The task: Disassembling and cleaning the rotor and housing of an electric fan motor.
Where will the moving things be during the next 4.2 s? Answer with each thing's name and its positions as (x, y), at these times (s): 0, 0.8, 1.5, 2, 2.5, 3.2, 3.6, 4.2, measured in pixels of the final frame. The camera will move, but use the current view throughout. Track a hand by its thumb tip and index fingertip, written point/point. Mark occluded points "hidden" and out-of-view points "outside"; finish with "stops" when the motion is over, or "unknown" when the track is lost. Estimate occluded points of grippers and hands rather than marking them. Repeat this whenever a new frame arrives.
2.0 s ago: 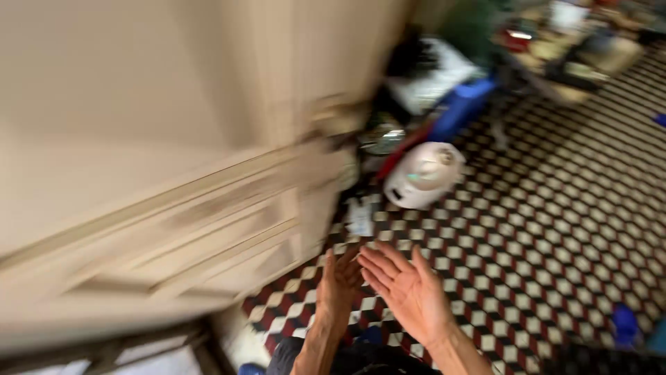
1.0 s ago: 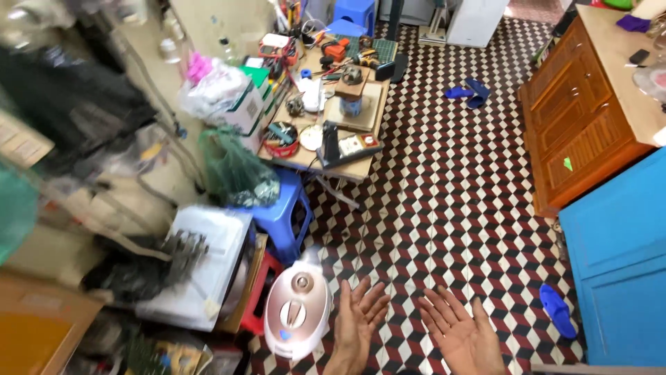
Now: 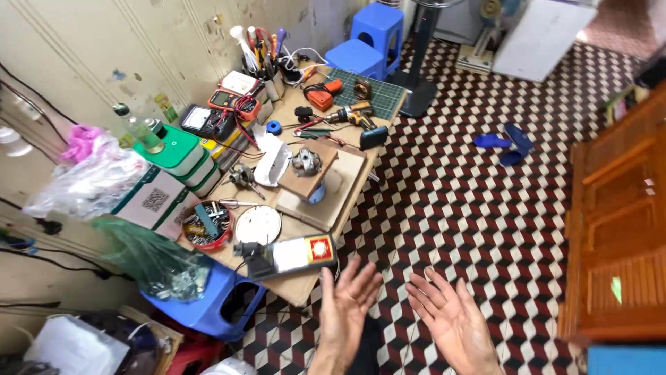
white tissue cleaning piece: (267, 144) (267, 144) (265, 143) (258, 79) (273, 96) (263, 114) (212, 147) (312, 75)
white tissue torn piece: hidden hidden hidden hidden hidden (301, 102) (326, 85) (311, 69)
left hand: (324, 271)/(358, 262) (246, 229)/(265, 212) unknown
right hand: (465, 281)/(425, 273) (315, 111)/(313, 120) (275, 150)/(280, 150) (273, 77)/(269, 81) (286, 95)/(281, 104) (305, 103)/(315, 109) (319, 93)/(323, 104) (314, 81)/(305, 83)

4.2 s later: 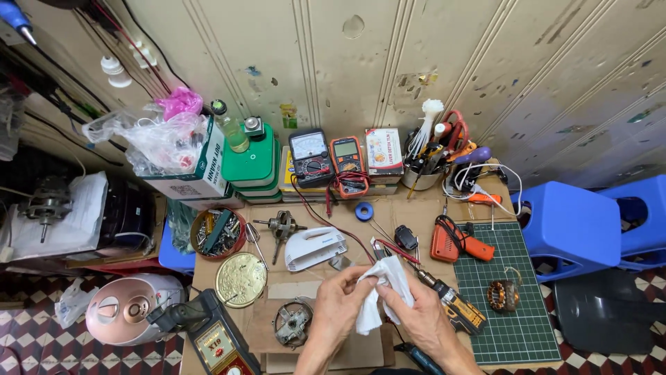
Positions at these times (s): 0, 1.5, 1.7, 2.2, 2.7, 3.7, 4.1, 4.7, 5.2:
white tissue cleaning piece: (381, 290) hidden hidden (361, 304) (325, 341) (282, 326) (311, 303) (267, 350) (286, 350)
white tissue torn piece: (395, 277) (394, 195) (397, 202) (405, 190) stops
left hand: (371, 279)/(374, 272) (323, 334)/(319, 327) (325, 330)/(320, 326) (379, 312)/(376, 302) (360, 363)/(334, 335) (309, 343)/(266, 327) stops
right hand: (382, 290)/(382, 270) (397, 190)/(398, 185) (399, 196)/(399, 192) (374, 285)/(358, 273) (351, 326)/(350, 308) (296, 315)/(304, 312) (322, 294)/(328, 292) (294, 338)/(286, 324) (314, 341)/(304, 332)

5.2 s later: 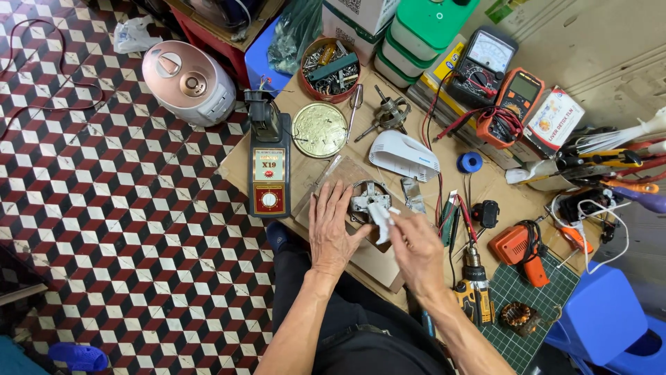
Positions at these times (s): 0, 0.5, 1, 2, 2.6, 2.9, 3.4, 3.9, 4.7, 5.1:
white tissue cleaning piece: (381, 220) (366, 193) (364, 179) (360, 204) (391, 213) (347, 197) (348, 193) (408, 182) (374, 212) (373, 203)
left hand: (369, 226)/(348, 186) (373, 225)/(347, 187) (374, 226)/(348, 186) (364, 225)/(350, 187) (372, 228)/(348, 188) (356, 219)/(343, 187) (353, 221)/(344, 188) (375, 226)/(347, 187) stops
right hand: (388, 230)/(385, 216) (370, 191)/(376, 171) (369, 181)/(369, 174) (370, 231)/(360, 209) (392, 211)/(392, 204) (348, 220)/(348, 205) (349, 206)/(351, 195) (410, 181)/(417, 172) (378, 233)/(372, 214) (385, 220)/(382, 202)

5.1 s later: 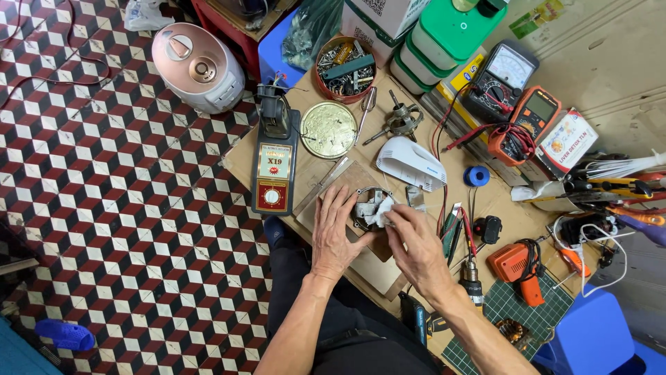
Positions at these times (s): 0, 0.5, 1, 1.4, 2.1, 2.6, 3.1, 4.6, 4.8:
white tissue cleaning piece: (379, 211) (368, 210) (369, 208) (368, 208) (379, 203) (377, 197) (374, 195) hidden hidden
right hand: (390, 230)/(389, 212) (386, 222)/(379, 209) (381, 212)/(386, 206) (401, 221)/(382, 207) (393, 209)/(394, 208) (384, 211)/(389, 198) (396, 212)/(382, 207) (386, 222)/(381, 214) (378, 215)/(380, 210)

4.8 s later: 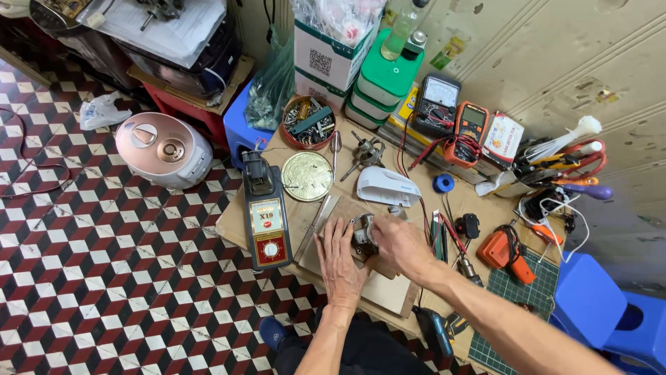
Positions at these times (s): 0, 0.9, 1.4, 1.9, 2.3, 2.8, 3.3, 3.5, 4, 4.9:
round metal motor end housing: (364, 235) (378, 237) (371, 231) (375, 238) (383, 241) (381, 236) (377, 242) (368, 235) (354, 241) (334, 246)
white tissue cleaning piece: hidden (429, 253) (446, 248) (439, 242) (438, 232) (386, 230) (380, 237) hidden hidden (352, 229)
left hand: (374, 261)/(350, 225) (384, 262)/(379, 212) (360, 230)/(365, 217) (336, 233)/(384, 224) (349, 239)/(384, 226) (378, 245)/(381, 229) (373, 249)/(374, 230) (373, 252)/(360, 220) (360, 262)/(343, 220) (310, 255)/(328, 232)
right hand: (376, 238)/(375, 234) (442, 261)/(434, 255) (457, 252)/(442, 242) (455, 244)/(448, 243) (449, 245)/(443, 226) (392, 233)/(392, 223) (389, 240)/(388, 234) (379, 247)/(376, 241) (359, 254)/(353, 251) (366, 242)/(356, 223)

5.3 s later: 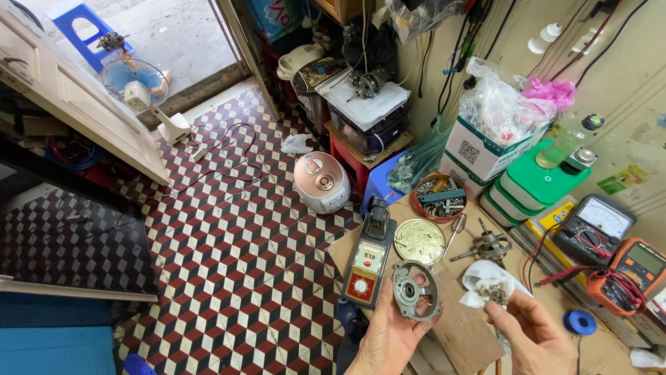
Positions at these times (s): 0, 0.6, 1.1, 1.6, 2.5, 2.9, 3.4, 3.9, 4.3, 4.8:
round metal motor end housing: (415, 291) (416, 287) (423, 293) (420, 293) (422, 296) (423, 304) (432, 300) (442, 309) (430, 314) (368, 287)
white tissue cleaning piece: (487, 293) (490, 301) (477, 297) (425, 280) (430, 270) (436, 274) (448, 276) (457, 284) (463, 290) (469, 297)
left hand: (385, 280)/(416, 278) (380, 274)/(428, 273) (386, 279)/(426, 273) (400, 292)/(423, 280) (400, 286)/(427, 281) (401, 287)/(426, 283) (402, 279)/(437, 284) (417, 290)/(442, 293) (412, 299)/(428, 298) (351, 270)/(370, 277)
right hand: (494, 312)/(501, 293) (512, 319)/(513, 298) (488, 321)/(491, 300) (433, 302)/(432, 285) (438, 296)/(436, 274) (447, 298)/(444, 276) (460, 299)/(457, 286) (465, 325)/(460, 310) (431, 321)/(432, 306) (467, 280)/(466, 279)

